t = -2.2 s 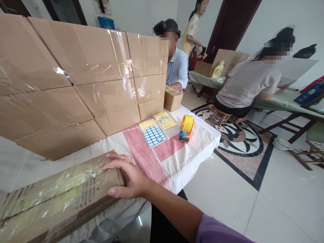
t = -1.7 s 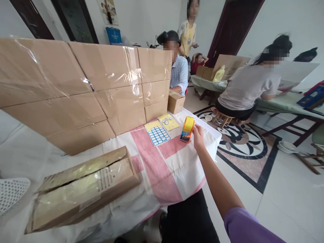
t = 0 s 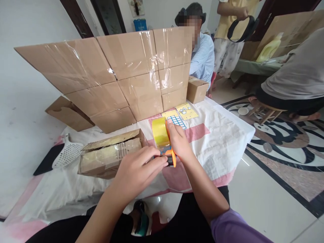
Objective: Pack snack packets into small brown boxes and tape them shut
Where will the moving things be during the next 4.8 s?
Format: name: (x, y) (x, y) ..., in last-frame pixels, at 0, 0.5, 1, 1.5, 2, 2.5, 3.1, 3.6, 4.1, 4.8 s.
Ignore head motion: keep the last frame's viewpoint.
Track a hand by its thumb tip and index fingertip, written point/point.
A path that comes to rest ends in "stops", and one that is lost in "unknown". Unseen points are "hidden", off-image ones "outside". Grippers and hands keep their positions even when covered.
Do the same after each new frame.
orange and blue tape dispenser with yellow roll: (163, 140) (164, 140) (162, 143) (162, 143) (162, 141) (163, 131) (176, 127) (171, 136) (201, 126) (178, 137)
strip of clear tape: hidden hidden hidden hidden hidden hidden (170, 160) (164, 167) (139, 162) (146, 162)
left hand: (162, 162)/(164, 161) (163, 162)/(163, 159) (166, 167)/(164, 164) (163, 163)/(166, 165) (153, 148)/(156, 155) (160, 151)/(160, 151) (169, 165)/(168, 163) (166, 167)/(164, 180) (135, 161)/(140, 163) (140, 161)/(143, 159)
right hand: (166, 118)/(170, 134) (166, 118)/(171, 135) (164, 122)/(169, 139) (163, 123)/(169, 139) (168, 123)/(170, 140) (171, 124)/(173, 136) (186, 113)/(185, 128) (178, 115)/(174, 130) (205, 113)/(196, 120) (165, 134)/(166, 127)

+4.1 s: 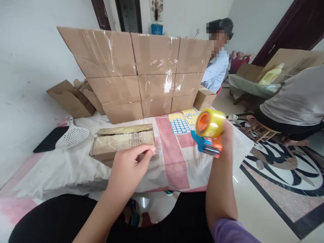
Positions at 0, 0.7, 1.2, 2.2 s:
orange and blue tape dispenser with yellow roll: (209, 131) (186, 137) (186, 131) (186, 131)
strip of clear tape: (155, 152) (157, 155) (156, 155) (130, 137)
left hand: (153, 150)/(155, 153) (153, 152)/(153, 152) (154, 153)/(156, 153) (122, 148)/(128, 144)
right hand: (220, 117)/(208, 124) (179, 131)/(179, 126) (159, 146)/(162, 150) (130, 129)/(133, 131)

